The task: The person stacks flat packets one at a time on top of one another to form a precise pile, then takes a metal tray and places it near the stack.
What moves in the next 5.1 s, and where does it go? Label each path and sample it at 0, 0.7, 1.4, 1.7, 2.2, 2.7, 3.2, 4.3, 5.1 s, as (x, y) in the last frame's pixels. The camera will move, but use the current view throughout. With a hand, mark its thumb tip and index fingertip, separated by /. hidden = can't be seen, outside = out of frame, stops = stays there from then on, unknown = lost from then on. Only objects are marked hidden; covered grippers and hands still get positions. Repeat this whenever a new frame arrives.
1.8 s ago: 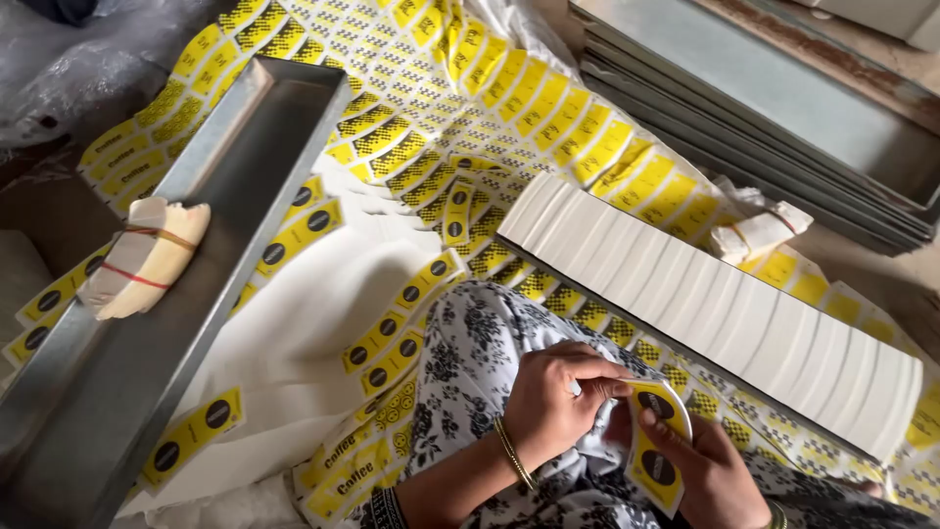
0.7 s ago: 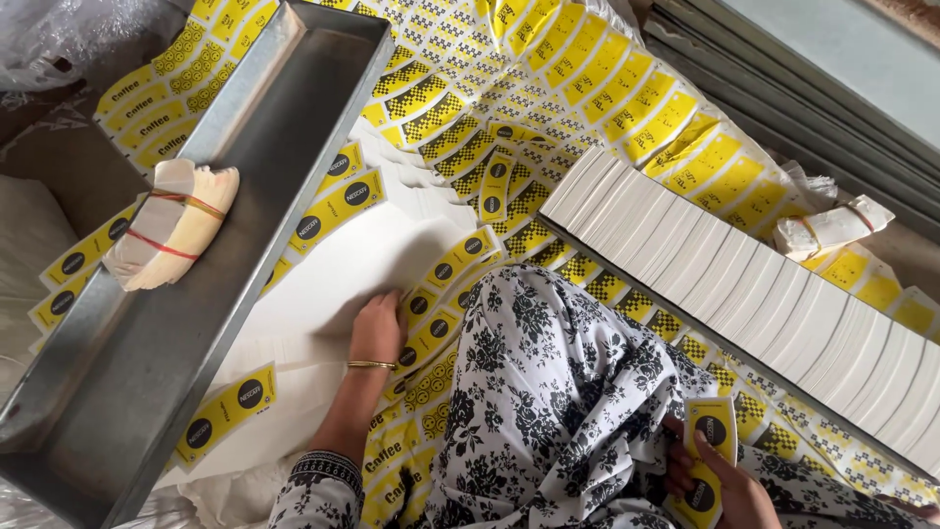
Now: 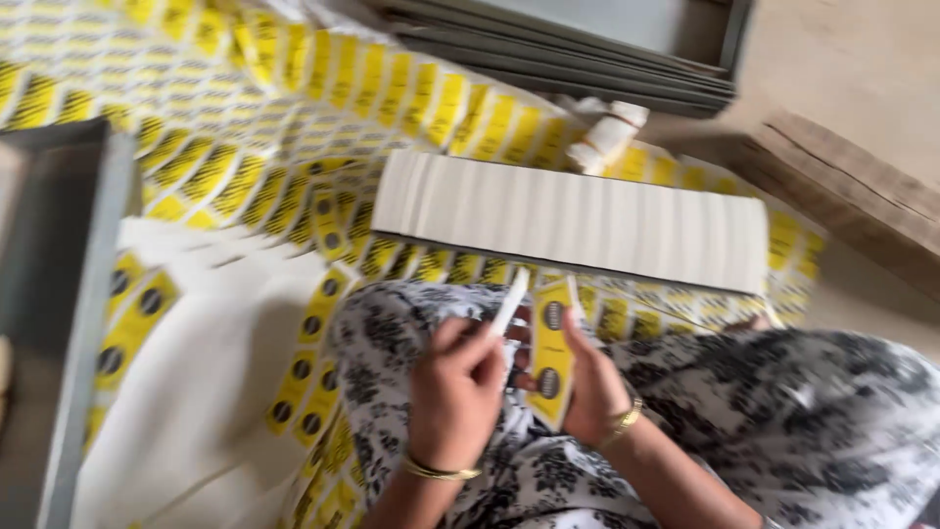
thin stack of yellow printed paper cup blanks: (551, 353) (408, 364) (382, 371) (387, 365) (429, 360) (428, 351) (709, 249) (791, 235) (779, 238)
left hand: (499, 343)/(496, 330) (296, 373)/(308, 337) (333, 413)/(326, 358) (383, 396)/(346, 345) (371, 372)/(379, 357) (395, 350)/(411, 341) (665, 197)/(674, 177) (833, 214)/(812, 140) (822, 222)/(806, 140)
right hand: (576, 311)/(526, 318) (421, 368)/(421, 357) (421, 361)/(406, 336) (420, 357)/(408, 334) (499, 346)/(484, 331) (449, 363)/(438, 347) (706, 209)/(707, 199) (798, 212)/(804, 212) (772, 216)/(790, 218)

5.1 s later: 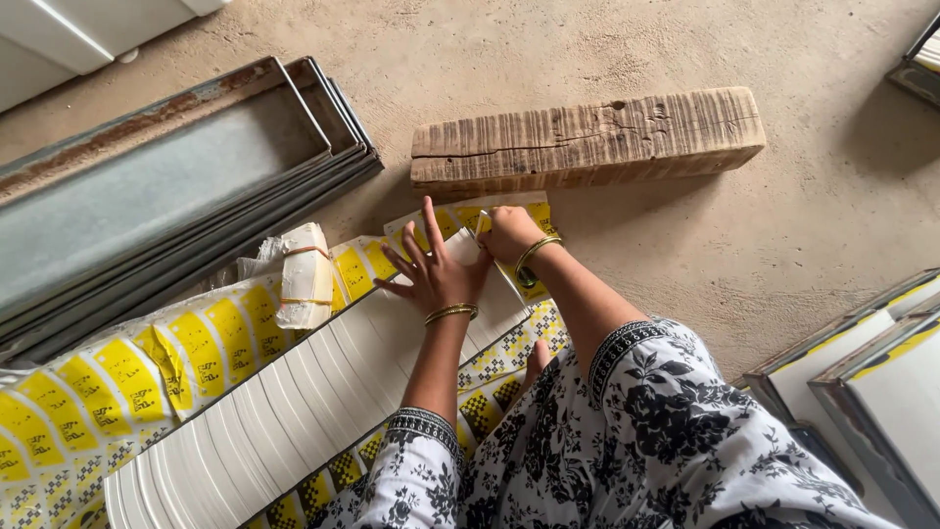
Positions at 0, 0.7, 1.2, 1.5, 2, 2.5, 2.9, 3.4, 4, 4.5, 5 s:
left hand: (497, 248)/(422, 200) (490, 254)/(422, 196) (485, 251)/(404, 212) (485, 255)/(401, 213) (490, 255)/(400, 220) (505, 276)/(407, 227) (504, 270)/(407, 233) (504, 267)/(410, 226) (503, 267)/(409, 218) (503, 265)/(410, 219) (493, 264)/(407, 222)
right hand: (478, 240)/(495, 226) (481, 234)/(485, 221) (516, 258)/(526, 243) (522, 289)/(528, 273) (493, 267)/(504, 273) (516, 287)/(529, 271) (508, 283)/(514, 271) (506, 274)/(504, 250) (474, 239)/(485, 233) (474, 229)/(483, 224) (472, 234)/(477, 228)

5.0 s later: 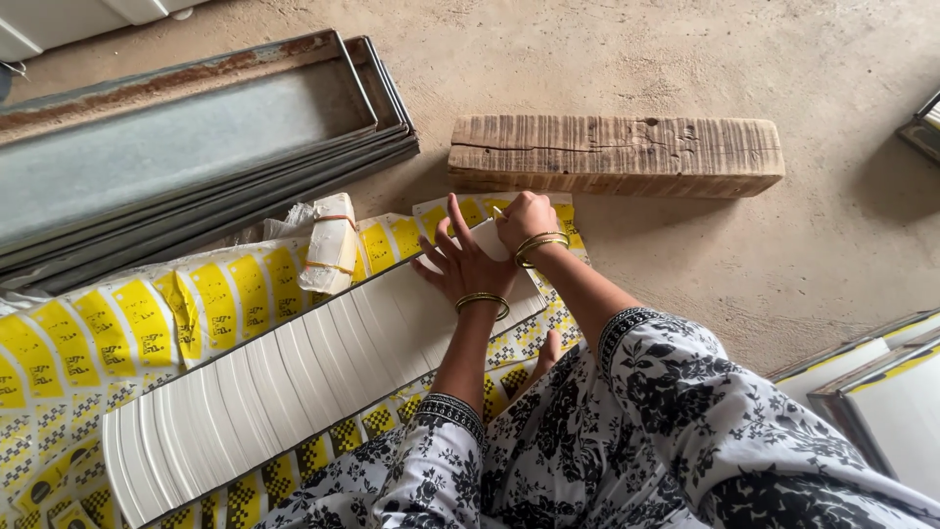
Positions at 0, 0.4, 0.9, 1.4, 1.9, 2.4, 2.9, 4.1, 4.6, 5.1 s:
left hand: (521, 249)/(446, 196) (537, 263)/(459, 201) (537, 264)/(455, 204) (554, 282)/(470, 222) (546, 275)/(457, 224) (547, 285)/(456, 227) (545, 290)/(456, 228) (541, 285)/(451, 231) (534, 277)/(458, 216) (509, 221)/(432, 171)
right hand: (499, 221)/(505, 216) (501, 224)/(510, 215) (537, 267)/(540, 249) (545, 276)/(551, 257) (538, 270)/(548, 258) (551, 293)/(562, 279) (544, 291)/(559, 280) (545, 294)/(559, 279) (512, 226)/(526, 224) (510, 220)/(519, 215)

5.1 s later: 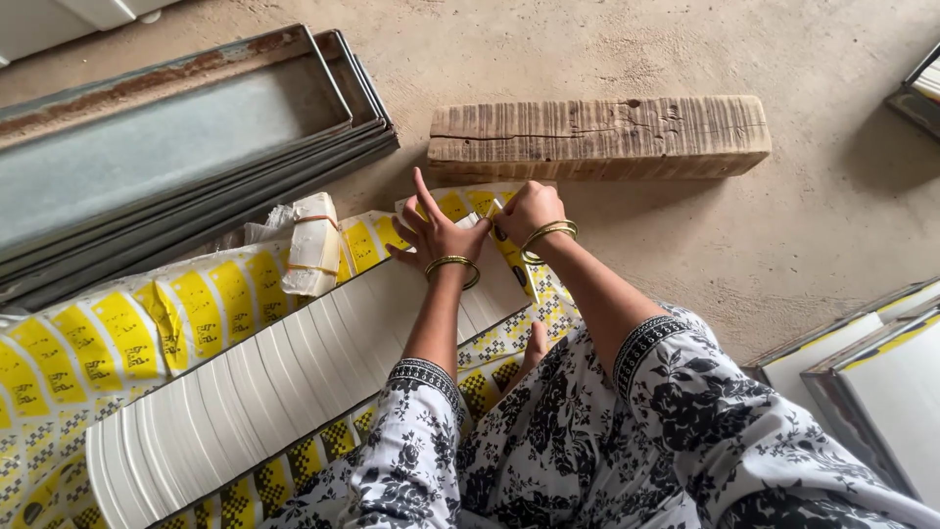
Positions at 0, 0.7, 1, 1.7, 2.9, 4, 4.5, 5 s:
right hand: (496, 219)/(505, 214) (489, 218)/(495, 213) (487, 222)/(497, 217) (497, 232)/(509, 224) (528, 267)/(527, 261) (491, 222)/(500, 220) (495, 223)/(503, 225) (500, 242)/(509, 236)

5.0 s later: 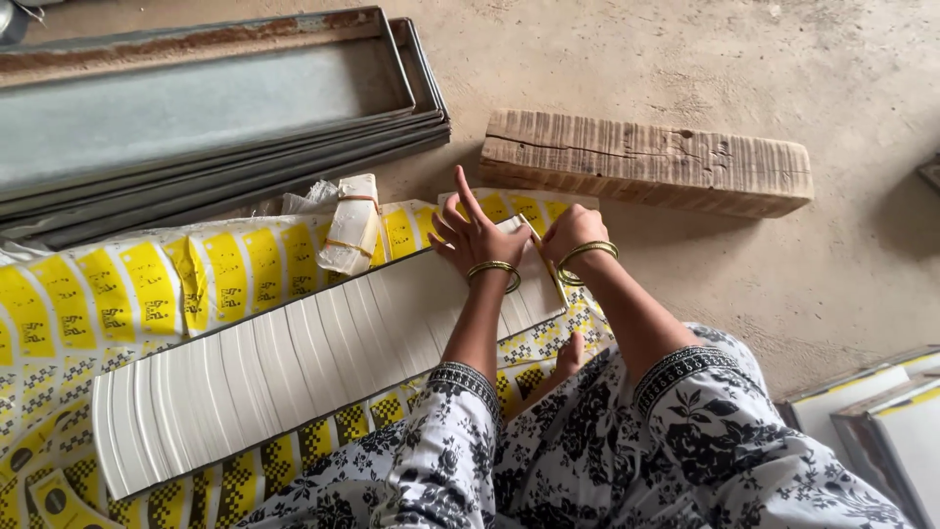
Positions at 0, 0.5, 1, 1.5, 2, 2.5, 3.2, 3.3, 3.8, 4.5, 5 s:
small white paper bundle with rubber bands: (351, 225) (351, 225) (351, 225) (351, 225) (351, 225) (351, 218) (536, 207) (524, 214) (575, 178) (537, 157) (578, 251)
left hand: (526, 227)/(454, 170) (524, 232)/(457, 175) (524, 232)/(459, 178) (524, 230)/(455, 174) (525, 237)/(451, 177) (366, 237)/(328, 194) (548, 226)/(535, 172) (537, 223)/(532, 173) (588, 232)/(584, 177) (549, 202)/(545, 152) (586, 282)/(595, 249)
right hand: (538, 246)/(546, 242) (560, 270)/(567, 266) (557, 263)/(559, 262) (541, 244)/(548, 241) (537, 250)/(542, 246) (568, 305)/(574, 304) (663, 108)/(657, 116) (677, 100)/(672, 107) (731, 71)/(722, 79) (707, 81)/(695, 88) (684, 96)/(674, 104)

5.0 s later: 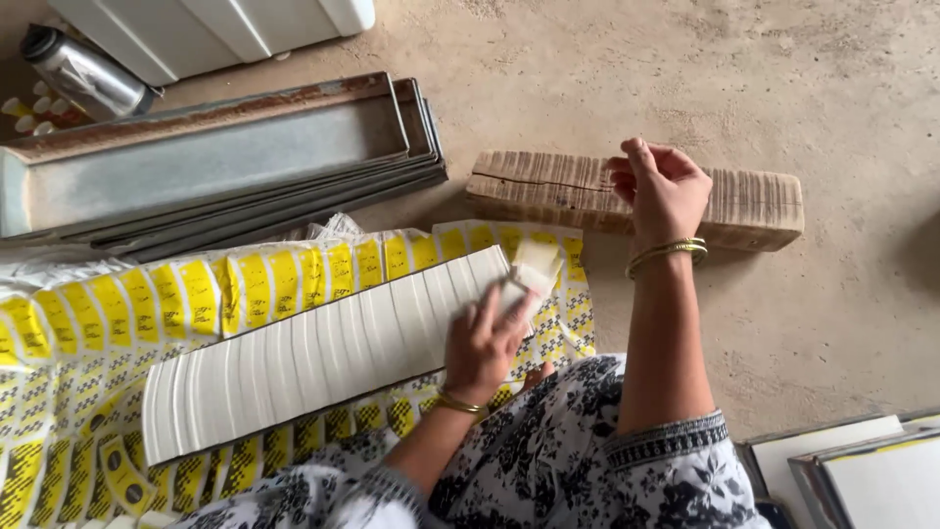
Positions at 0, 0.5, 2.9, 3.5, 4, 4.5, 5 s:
small white paper bundle with rubber bands: (526, 285) (492, 297) (79, 501) stops
thick cream paper bundle with red and brown rubber bands: hidden hidden outside outside (142, 390) (79, 340) (204, 373)
left hand: (533, 314)/(535, 284) (486, 318)/(485, 288) outside outside (142, 383)/(103, 356) (110, 354)/(56, 324) (220, 376)/(198, 347)
right hand: (631, 141)/(623, 148) (556, 174)/(550, 181) (532, 256)/(549, 239) (585, 242)/(594, 253) (562, 266)/(579, 276) (558, 274)/(577, 282) (542, 268)/(560, 271)

